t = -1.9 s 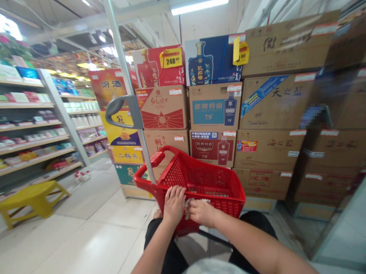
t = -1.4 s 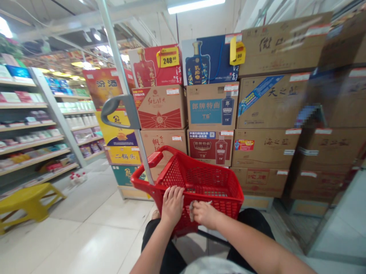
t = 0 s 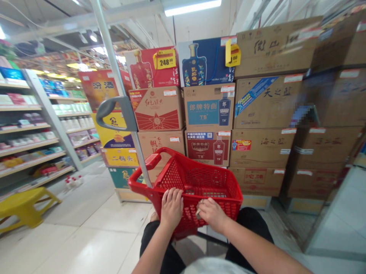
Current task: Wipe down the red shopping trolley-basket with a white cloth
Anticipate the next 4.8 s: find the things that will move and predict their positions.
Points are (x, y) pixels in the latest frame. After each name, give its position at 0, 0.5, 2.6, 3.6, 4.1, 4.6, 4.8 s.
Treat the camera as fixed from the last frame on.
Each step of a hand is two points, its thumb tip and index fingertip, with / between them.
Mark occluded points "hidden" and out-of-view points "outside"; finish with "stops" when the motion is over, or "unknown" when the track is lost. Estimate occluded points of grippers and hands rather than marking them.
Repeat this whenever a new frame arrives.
red shopping trolley-basket: (188, 192) (185, 188) (189, 185) (187, 189) (187, 188) stops
white cloth: (199, 212) (205, 206) (215, 207) (216, 212) (219, 211) stops
left hand: (181, 197)/(183, 191) (181, 196)/(183, 189) (198, 201)/(203, 188) (194, 203)/(199, 194) stops
right hand: (199, 211)/(200, 212) (205, 210)/(206, 210) (218, 210)/(219, 211) (218, 215)/(215, 214) (220, 216)/(219, 216) (222, 215)/(220, 213) (220, 213)/(218, 212)

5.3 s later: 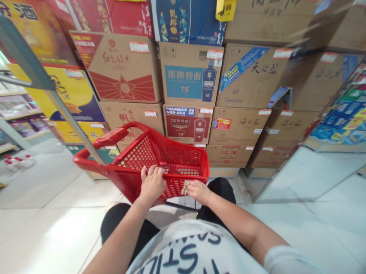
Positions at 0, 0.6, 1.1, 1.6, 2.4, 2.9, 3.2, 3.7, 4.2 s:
red shopping trolley-basket: (153, 166) (150, 167) (152, 168) (152, 168) (145, 172) (145, 170) (146, 168) (142, 170) (137, 165)
white cloth: (185, 188) (188, 189) (189, 190) (195, 190) (184, 202) (189, 200) (190, 195) (185, 183) (174, 166)
left hand: (163, 179)/(166, 174) (176, 179)/(177, 179) (178, 179)/(178, 178) (178, 180)/(179, 179) (165, 182)/(164, 188) (169, 180)/(166, 186) (170, 179)/(166, 184) (169, 171)/(165, 177) (163, 165)/(164, 168)
right hand: (187, 194)/(188, 194) (189, 195)/(189, 194) (191, 195)/(191, 194) (196, 196)/(195, 195) (187, 209)/(187, 209) (191, 207)/(195, 209) (193, 201)/(194, 203) (188, 183)/(185, 182) (180, 167)/(174, 163)

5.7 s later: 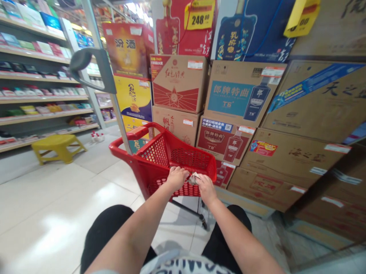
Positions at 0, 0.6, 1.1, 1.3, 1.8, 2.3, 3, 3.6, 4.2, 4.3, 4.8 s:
red shopping trolley-basket: (169, 165) (166, 167) (165, 167) (165, 167) (163, 168) (163, 169) (163, 168) (163, 166) (162, 166) (161, 166) (156, 167)
white cloth: (193, 179) (189, 187) (187, 182) (184, 181) (183, 186) (182, 185) (181, 187) (185, 190) (183, 185) (183, 190) (169, 193)
left hand: (187, 174)/(187, 179) (185, 175)/(185, 178) (184, 177)/(185, 176) (178, 173)/(178, 171) (176, 174)/(175, 177) (176, 175)/(175, 177) (176, 175)/(175, 178) (176, 174)/(175, 177) (176, 175)/(175, 177) (176, 175)/(175, 177) (168, 175)/(163, 179)
right hand: (200, 184)/(195, 178) (192, 190)/(190, 191) (192, 188)/(187, 186) (190, 186)/(184, 183) (186, 191)/(184, 190) (185, 191)/(183, 190) (184, 193)/(183, 192) (186, 194)/(185, 193) (185, 192)/(184, 191) (184, 194)/(184, 194) (171, 199)/(173, 199)

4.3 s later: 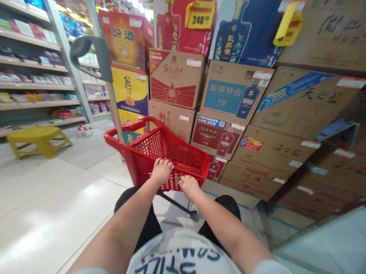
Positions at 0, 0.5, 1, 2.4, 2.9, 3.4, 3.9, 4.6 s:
red shopping trolley-basket: (159, 158) (154, 158) (147, 156) (159, 159) (159, 161) (160, 161) (160, 162) (157, 162)
white cloth: (179, 180) (166, 183) (168, 185) (181, 168) (178, 168) (174, 171) (181, 172) (185, 172)
left hand: (173, 166)/(172, 169) (165, 166)/(160, 170) (158, 166)/(155, 168) (172, 167)/(170, 169) (171, 167)/(169, 169) (171, 168)/(169, 169) (172, 167)/(169, 169) (178, 176)/(181, 171)
right hand: (180, 184)/(180, 184) (168, 188)/(169, 188) (167, 194)/(168, 194) (179, 175)/(177, 174) (179, 177)/(177, 175) (177, 181)/(174, 177) (180, 177)/(179, 173) (185, 180)/(182, 176)

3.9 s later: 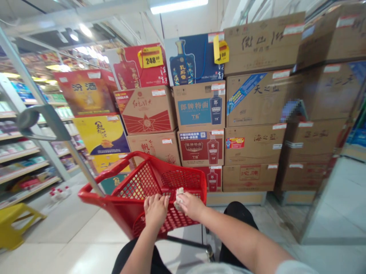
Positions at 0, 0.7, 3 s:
red shopping trolley-basket: (154, 197) (151, 198) (158, 205)
white cloth: (179, 198) (183, 196) (186, 221)
left hand: (168, 197)/(167, 201) (178, 204)/(180, 197) (180, 205)/(180, 213)
right hand: (180, 204)/(178, 200) (186, 205)/(181, 202) (188, 211)/(185, 215)

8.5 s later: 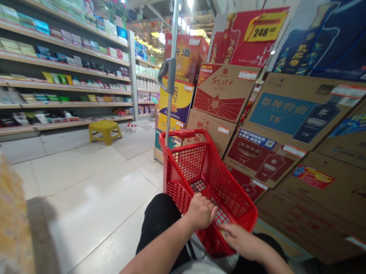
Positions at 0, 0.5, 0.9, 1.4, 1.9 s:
red shopping trolley-basket: (203, 192) (204, 192) (203, 189) (204, 188) (210, 198)
white cloth: (225, 232) (225, 232) (221, 222) (224, 229) (225, 259)
left hand: (216, 209)/(211, 213) (215, 211)/(210, 213) (215, 210)/(210, 212) (214, 208)/(210, 212) (210, 219)/(205, 224)
right hand: (226, 237)/(218, 240) (219, 229)/(215, 223) (217, 230)/(214, 228) (222, 233)/(218, 230) (228, 262)/(220, 258)

